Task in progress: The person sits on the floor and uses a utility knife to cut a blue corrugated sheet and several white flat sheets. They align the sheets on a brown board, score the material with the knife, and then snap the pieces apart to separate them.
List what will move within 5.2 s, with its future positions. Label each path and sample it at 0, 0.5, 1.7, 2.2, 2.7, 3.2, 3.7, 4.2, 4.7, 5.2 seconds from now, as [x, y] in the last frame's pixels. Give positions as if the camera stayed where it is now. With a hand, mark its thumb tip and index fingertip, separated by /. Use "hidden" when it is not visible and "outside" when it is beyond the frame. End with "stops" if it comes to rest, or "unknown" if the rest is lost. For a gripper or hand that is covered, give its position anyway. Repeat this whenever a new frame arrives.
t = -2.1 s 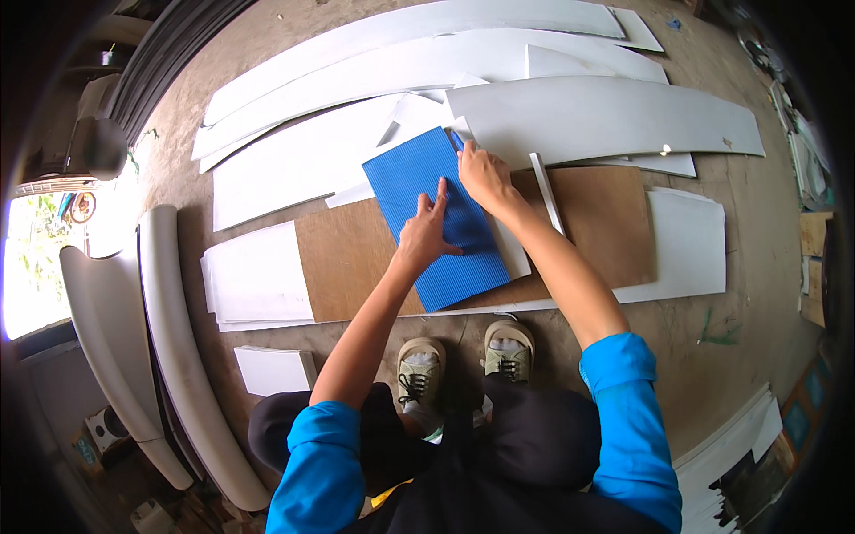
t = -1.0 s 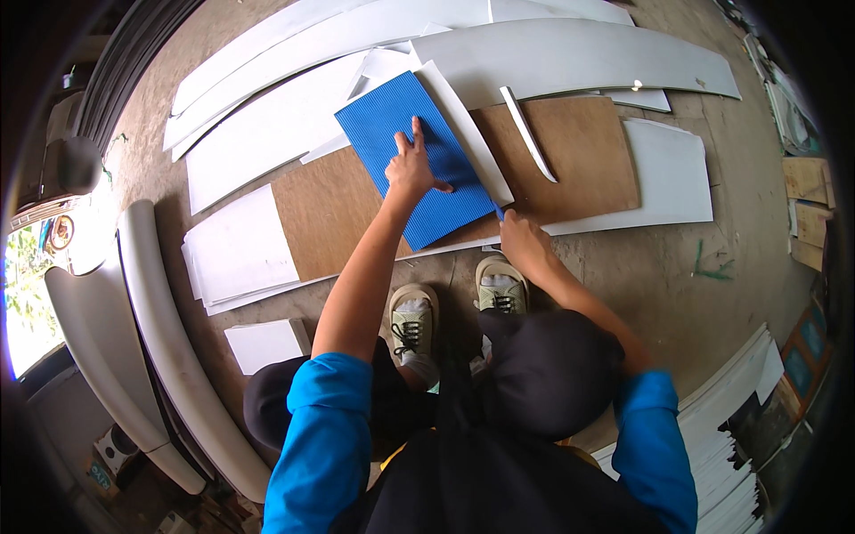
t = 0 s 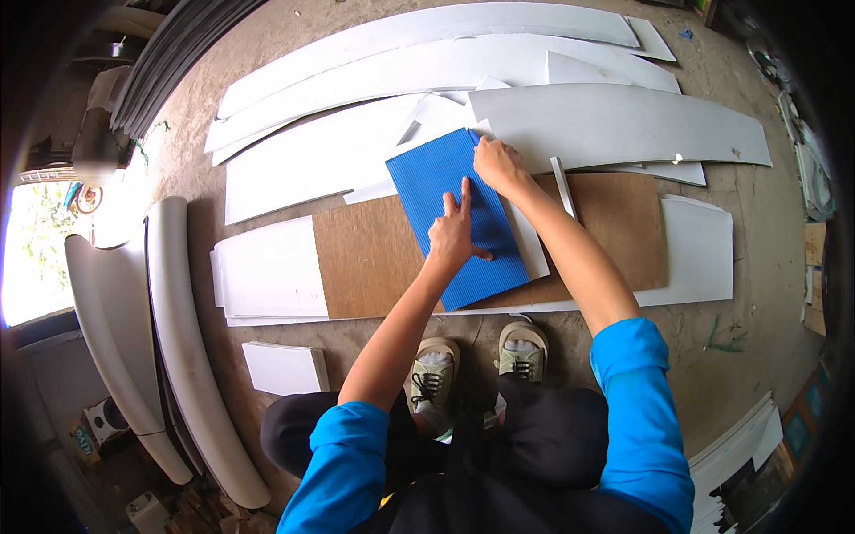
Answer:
blue corrugated sheet: [457, 218] [456, 217] [457, 219] [440, 199] [438, 205] [354, 208] [366, 273] stops
blue utility knife: [476, 139] [525, 248] [531, 185] [572, 180] [542, 203] [572, 117] [592, 163] [596, 128] [571, 128] [535, 205]
white rectangular sheet: [524, 234] [524, 234] [506, 198] [516, 184] [503, 196] [477, 145] [445, 203] [419, 216] [450, 222] [461, 237]
left hand: [486, 262]/[462, 181] [490, 262]/[462, 176] [448, 229]/[403, 231] [393, 193]/[397, 201] [390, 202]/[447, 184] [321, 190]/[316, 190] [337, 171]/[281, 119] [378, 154]/[335, 134] [438, 158]/[425, 128] [496, 162]/[468, 143]
right hand: [483, 151]/[486, 150] [529, 258]/[531, 255] [510, 200]/[531, 193] [535, 196]/[555, 178] [522, 234]/[495, 206] [529, 115]/[558, 108] [543, 174]/[573, 153] [586, 152]/[581, 115] [580, 155]/[580, 160] [553, 247]/[556, 251]

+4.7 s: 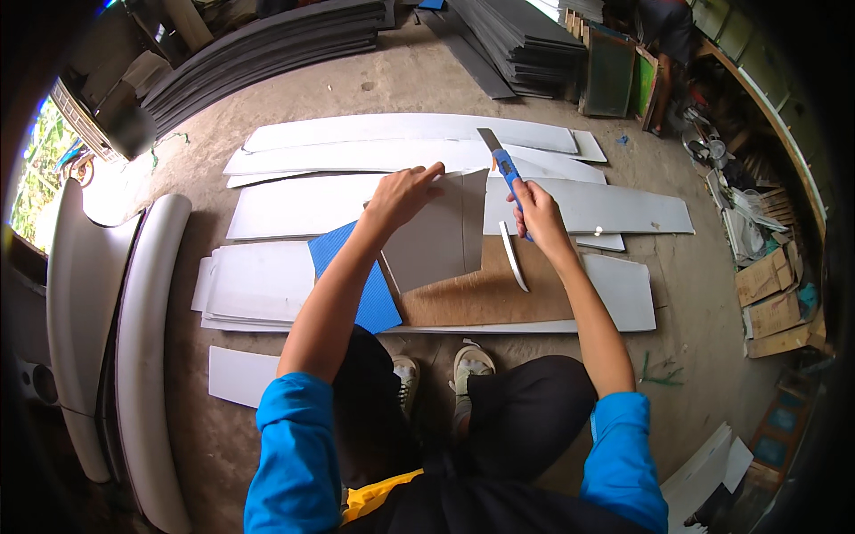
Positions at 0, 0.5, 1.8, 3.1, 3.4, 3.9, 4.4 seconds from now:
blue utility knife: [509, 178] [488, 218] [476, 207] [476, 212] stops
left hand: [439, 189]/[435, 173] [469, 196]/[454, 187] [461, 194]/[447, 190] [474, 196]/[460, 184] [478, 200]/[465, 189] stops
right hand: [513, 190]/[513, 196] [498, 239]/[500, 249] [481, 222]/[491, 238] [481, 231]/[489, 242] [481, 230]/[489, 220] stops

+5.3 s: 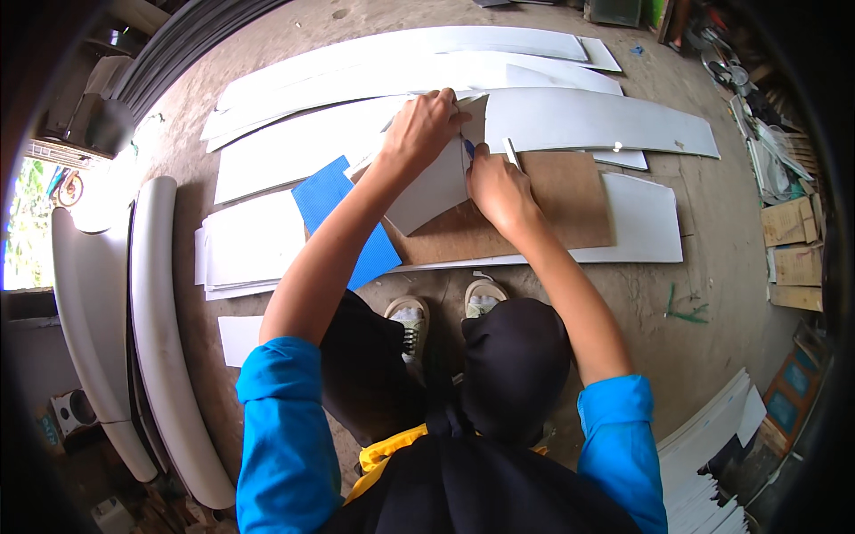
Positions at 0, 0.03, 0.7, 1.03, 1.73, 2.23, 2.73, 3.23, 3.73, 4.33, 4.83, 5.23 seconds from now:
blue utility knife: [469, 148] [469, 148] [471, 156] [472, 165] [469, 166] [467, 169] [466, 170] [473, 178] [474, 187] hidden hidden hidden
left hand: [466, 122]/[446, 112] [467, 123]/[447, 113] [467, 135]/[448, 128] [462, 130]/[444, 125] [462, 128]/[447, 117] [464, 129]/[452, 116] [464, 128]/[450, 117] [465, 129]/[455, 118] [476, 133]/[464, 121] [480, 141]/[468, 132] stops
right hand: [475, 163]/[481, 164] [476, 164]/[481, 165] [476, 169]/[483, 170] [478, 178]/[484, 179] [479, 183]/[480, 176] [476, 186]/[477, 177] [473, 178]/[477, 178] [482, 189]/[486, 187] [477, 194]/[483, 193] [478, 196]/[482, 197] [483, 208]/[485, 205] [484, 224]/[489, 213]

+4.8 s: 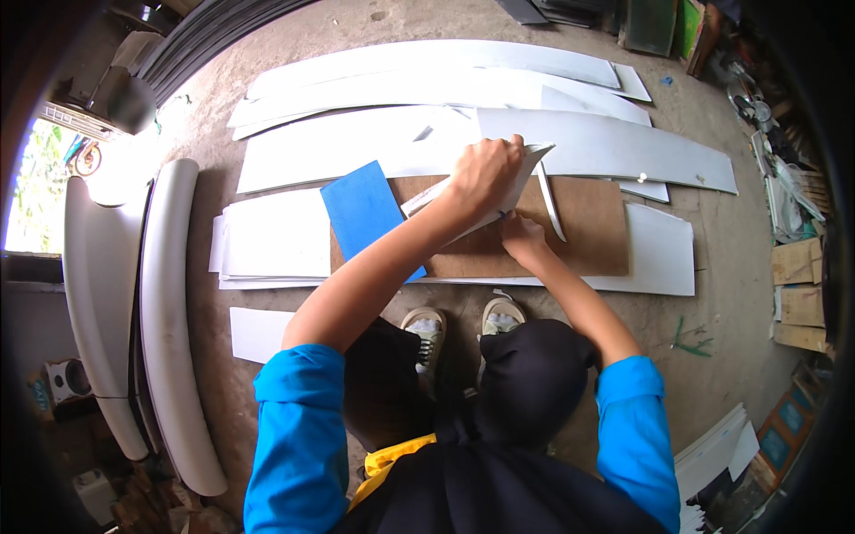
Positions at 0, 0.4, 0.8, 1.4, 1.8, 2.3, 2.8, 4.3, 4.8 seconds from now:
blue utility knife: hidden hidden [540, 234] [545, 231] [545, 231] [545, 231] [545, 231] [545, 231] [555, 217]
white rectangular sheet: [472, 200] [468, 197] [436, 189] [433, 167] [426, 144] [228, 182] [253, 325] stops
long tapered white sheet: [620, 147] [620, 147] [620, 147] [620, 147] [620, 147] [620, 147] [620, 147] [620, 147] [587, 138]
wide white offcut strip: hidden hidden [479, 138] hidden hidden hidden [447, 135] stops
left hand: [519, 162]/[508, 149] [519, 161]/[508, 149] [447, 119]/[432, 110] [334, 105]/[347, 107] [233, 135]/[296, 108] [247, 217]/[220, 200] [275, 347]/[263, 348] [470, 193]/[467, 166] [499, 165]/[473, 160]
right hand: [510, 227]/[512, 223] [509, 242]/[515, 231] [533, 243]/[544, 236] [569, 133]/[549, 142] [575, 114]/[545, 116] [363, 160]/[354, 167] [297, 284]/[288, 268] [545, 238]/[563, 218] [557, 238]/[567, 215]

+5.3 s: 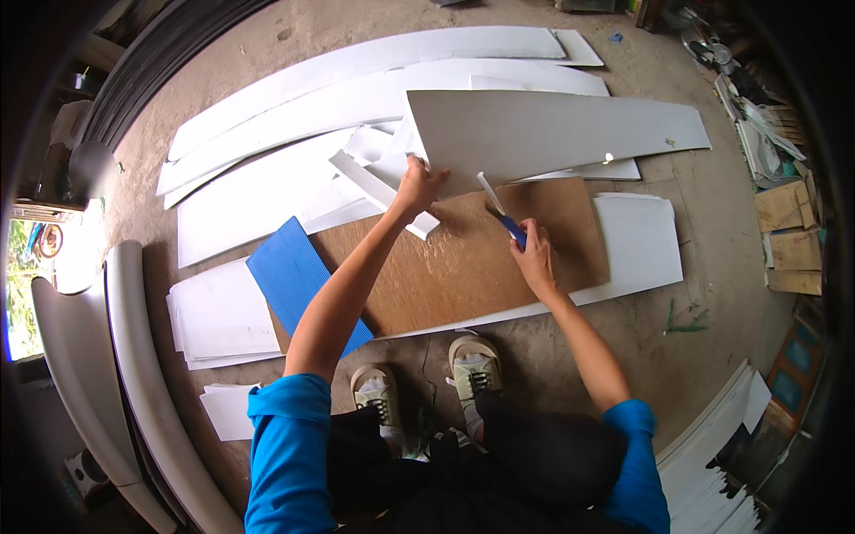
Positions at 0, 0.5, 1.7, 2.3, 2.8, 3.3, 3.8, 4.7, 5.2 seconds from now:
blue corrugated sheet: [302, 283] [302, 283] [302, 283] [302, 283] [308, 290] [306, 292] [356, 281] [434, 272] [442, 269]
blue utility knife: [512, 227] [611, 266] [613, 251] [621, 278] [501, 234] [528, 249] stops
long tapered white sheet: [554, 131] [544, 199] [531, 215] [534, 226] [536, 217] stops
thin white strip: [492, 195] [609, 238] hidden [606, 286] stops
left hand: [446, 168]/[428, 165] [388, 271]/[392, 251] [373, 285]/[361, 257] [371, 297]/[358, 260] [312, 305]/[270, 307] [310, 295]/[281, 307] [360, 305]/[361, 289] [385, 300]/[352, 275] [395, 292]/[356, 274]
right hand: [514, 239]/[525, 224] [621, 244]/[607, 244] [596, 234]/[612, 237] [610, 265]/[619, 264] [500, 246]/[520, 235] [425, 264]/[426, 242] [460, 241]/[460, 218] [533, 263]/[540, 233] [508, 256]/[528, 225]

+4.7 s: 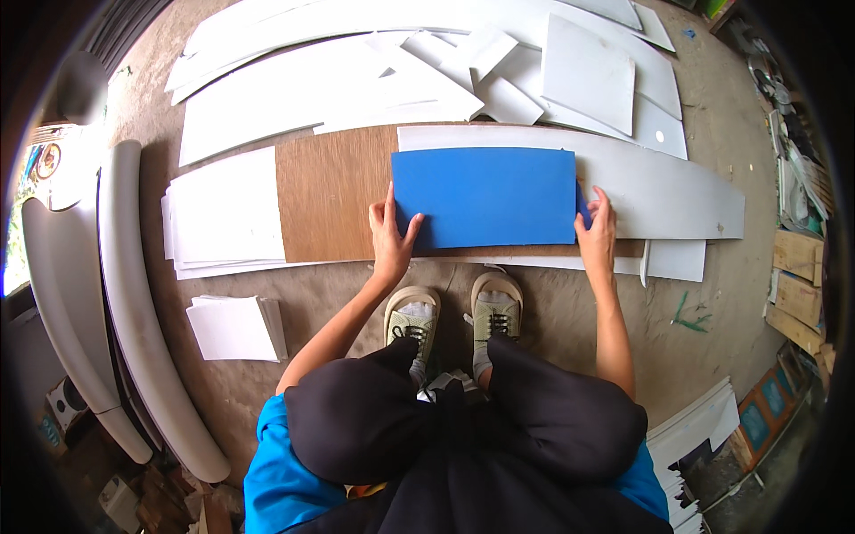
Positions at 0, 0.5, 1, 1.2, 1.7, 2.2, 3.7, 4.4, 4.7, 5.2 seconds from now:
blue corrugated sheet: [485, 198] [495, 196] [462, 195] [460, 195] [458, 189] [458, 190] [465, 190] stops
left hand: [421, 217]/[390, 183] [437, 210]/[395, 183] [378, 202]/[363, 174] [381, 207]/[378, 182] [390, 208]/[379, 174] [392, 209]/[375, 177] [457, 241]/[454, 182] [537, 239]/[539, 182] [448, 241]/[435, 185] [417, 230]/[390, 191]
right hand: [581, 216]/[597, 189] [561, 201]/[588, 177] [538, 199]/[558, 172] [542, 200]/[562, 172] [546, 196]/[566, 168] [545, 196]/[565, 167] [546, 190]/[562, 164] [535, 197]/[553, 164] [539, 195]/[559, 164] [555, 197]/[571, 165]

